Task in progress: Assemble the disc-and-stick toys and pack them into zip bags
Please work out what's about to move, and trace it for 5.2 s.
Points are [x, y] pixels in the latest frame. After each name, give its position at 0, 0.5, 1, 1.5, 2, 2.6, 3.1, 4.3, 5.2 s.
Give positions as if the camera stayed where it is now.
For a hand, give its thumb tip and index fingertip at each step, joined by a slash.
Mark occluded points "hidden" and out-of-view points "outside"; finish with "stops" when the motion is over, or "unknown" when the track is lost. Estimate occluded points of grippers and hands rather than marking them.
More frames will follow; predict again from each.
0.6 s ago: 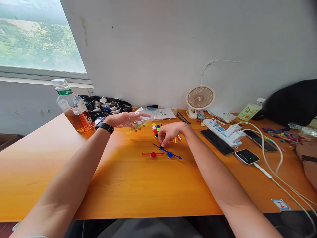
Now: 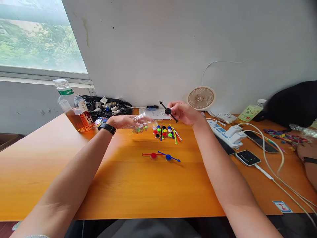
clear zip bag: [141, 124] [142, 127] [147, 132] [144, 126] [159, 120] [137, 132] [137, 131] [136, 132] [138, 129]
black disc-and-stick toy: [168, 111] [159, 125] [147, 133] [140, 126] [153, 129] hidden hidden hidden hidden
blue disc-and-stick toy: [168, 157] [168, 157] [168, 157] [168, 157] [168, 157] [173, 141] [136, 110] [134, 135] [130, 135]
red disc-and-stick toy: [154, 155] [154, 155] [154, 155] [154, 155] [154, 155] [154, 155] [154, 155] [140, 121] [135, 136]
left hand: [141, 127]/[153, 123] [144, 130]/[153, 126] [145, 142]/[154, 136] [150, 125]/[160, 114] [156, 136]/[152, 136] [143, 142]/[143, 137] [143, 142]/[143, 139] [142, 142]/[141, 138] [142, 138]/[141, 135]
right hand: [169, 111]/[171, 111] [161, 123]/[164, 123] [150, 126]/[151, 128] [156, 114]/[154, 118] [168, 105]/[163, 102] [173, 146]/[172, 143] [136, 114]/[139, 112] [140, 121]/[142, 116] [141, 110]/[145, 114]

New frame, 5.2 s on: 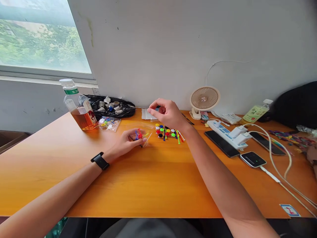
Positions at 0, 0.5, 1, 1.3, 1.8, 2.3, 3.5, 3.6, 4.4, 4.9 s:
clear zip bag: [143, 130] [147, 141] [149, 158] [152, 158] [151, 163] [155, 158] [152, 158] [151, 160] [154, 158] [150, 160]
black disc-and-stick toy: hidden [144, 152] [143, 162] [146, 166] [145, 171] [149, 165] [145, 164] [144, 165] [147, 162] [145, 163]
blue disc-and-stick toy: [137, 136] [145, 141] [149, 157] [151, 159] [150, 164] [153, 158] [150, 158] [149, 159] [151, 156] [149, 158]
red disc-and-stick toy: [140, 136] [149, 141] [154, 156] [156, 157] [155, 162] [158, 156] [155, 156] [154, 158] [156, 155] [155, 158]
left hand: [147, 138]/[146, 135] [152, 144]/[152, 141] [151, 140]/[151, 132] [149, 138]/[148, 137] [147, 139]/[147, 137] [145, 138]/[147, 138] [148, 140]/[150, 140] [150, 142]/[150, 141] [147, 141]/[148, 140] [151, 144]/[149, 140]
right hand: [147, 111]/[151, 114] [149, 130]/[148, 120] [160, 140]/[159, 139] [163, 136]/[160, 139] [161, 145]/[160, 139] [167, 138]/[164, 138] [165, 142]/[160, 141] [162, 142]/[160, 140] [165, 142]/[163, 141] [156, 146]/[155, 148]

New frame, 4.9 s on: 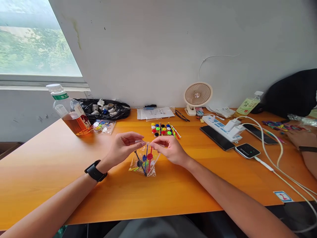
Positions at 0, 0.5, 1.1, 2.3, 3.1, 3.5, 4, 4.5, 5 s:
clear zip bag: [145, 159] [147, 163] [127, 137] [100, 129] stops
black disc-and-stick toy: [140, 163] [140, 167] [123, 142] hidden hidden hidden hidden hidden hidden
blue disc-and-stick toy: [144, 158] [146, 161] [126, 137] hidden hidden hidden hidden hidden hidden
red disc-and-stick toy: [150, 157] [151, 159] [129, 133] hidden hidden hidden hidden hidden hidden
black disc: hidden hidden [157, 135] [146, 146] [153, 152] stops
black stick: hidden hidden hidden [161, 129] [161, 129] [161, 129] [163, 133] [159, 138] [154, 146]
left hand: [145, 144]/[144, 140] [147, 146]/[150, 140] [123, 125]/[122, 127] [145, 148]/[150, 141] [152, 157]/[159, 152] [151, 158]/[159, 151] [151, 157]/[159, 151] [146, 147]/[151, 138] [145, 145]/[148, 145]
right hand: [150, 145]/[150, 147] [152, 146]/[156, 152] [161, 137]/[161, 141] [154, 147]/[149, 140] [156, 143]/[158, 139] [157, 143]/[159, 140] [162, 137]/[162, 138] [173, 127]/[170, 126] [163, 144]/[160, 143]

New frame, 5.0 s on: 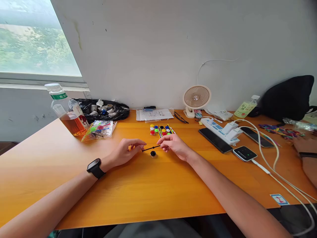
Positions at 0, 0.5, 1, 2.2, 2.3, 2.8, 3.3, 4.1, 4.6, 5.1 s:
black stick: [153, 147] [153, 150] [153, 151] [152, 151] [152, 151] [152, 151] [152, 151] [152, 151] [141, 142] [128, 137]
left hand: [143, 147]/[146, 147] [147, 153]/[148, 152] [148, 156]/[155, 152] [144, 145]/[148, 137] [143, 144]/[147, 137] [137, 143]/[143, 140] [137, 143]/[143, 140] [143, 147]/[150, 140] [143, 148]/[143, 149] [146, 154]/[151, 150]
right hand: [161, 146]/[159, 145] [160, 149]/[158, 147] [152, 150]/[157, 149] [162, 131]/[166, 144] [163, 133]/[166, 141] [165, 138]/[163, 138] [161, 140]/[157, 139] [160, 142]/[161, 143] [160, 141]/[161, 140] [163, 134]/[160, 132]

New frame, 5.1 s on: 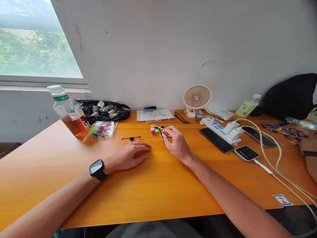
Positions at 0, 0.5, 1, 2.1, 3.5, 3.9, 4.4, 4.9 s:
white disc: [153, 129] [153, 129] [144, 137] [151, 151] stops
white stick: [160, 129] [158, 130] [153, 138] [153, 145] [153, 150] stops
left hand: [147, 154]/[152, 150] [146, 153]/[150, 144] [144, 150]/[144, 133] [146, 147]/[146, 149] [149, 155]/[152, 154] [147, 150]/[150, 139] [137, 137]/[140, 132] [133, 133]/[133, 132]
right hand: [164, 134]/[160, 133] [162, 137]/[158, 134] [159, 141]/[157, 143] [159, 142]/[160, 145] [154, 150]/[155, 151] [158, 135]/[157, 143] [165, 138]/[163, 139] [164, 141]/[159, 141]

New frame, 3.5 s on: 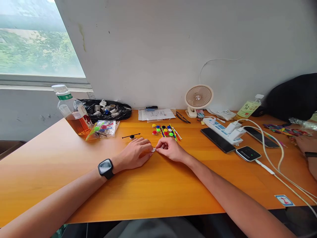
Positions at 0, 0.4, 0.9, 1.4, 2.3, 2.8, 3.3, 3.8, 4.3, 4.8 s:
black stick: [131, 136] [131, 136] [131, 136] [131, 136] [131, 136] [139, 137] [133, 136] [127, 135] [127, 135] hidden
white stick: [154, 149] [154, 148] [152, 149] [152, 149] [152, 149] [152, 149] [141, 144] [135, 142] stops
yellow stick: hidden hidden hidden hidden [166, 132] [167, 132] [166, 135] [155, 143] [150, 135] [155, 128]
left hand: [151, 153]/[153, 153] [149, 148]/[152, 138] [139, 135]/[141, 131] [135, 132]/[135, 131] [137, 133]/[137, 133] [143, 142]/[145, 135] [142, 152]/[145, 150] [149, 149]/[149, 151] [145, 142]/[142, 147] [143, 141]/[143, 140]
right hand: [156, 149]/[157, 150] [159, 134]/[158, 142] [166, 138]/[165, 138] [165, 140]/[160, 140] [168, 135]/[165, 136] [173, 132]/[169, 131] [172, 131]/[169, 133] [161, 138]/[159, 138] [151, 151]/[146, 143] [162, 135]/[159, 136]

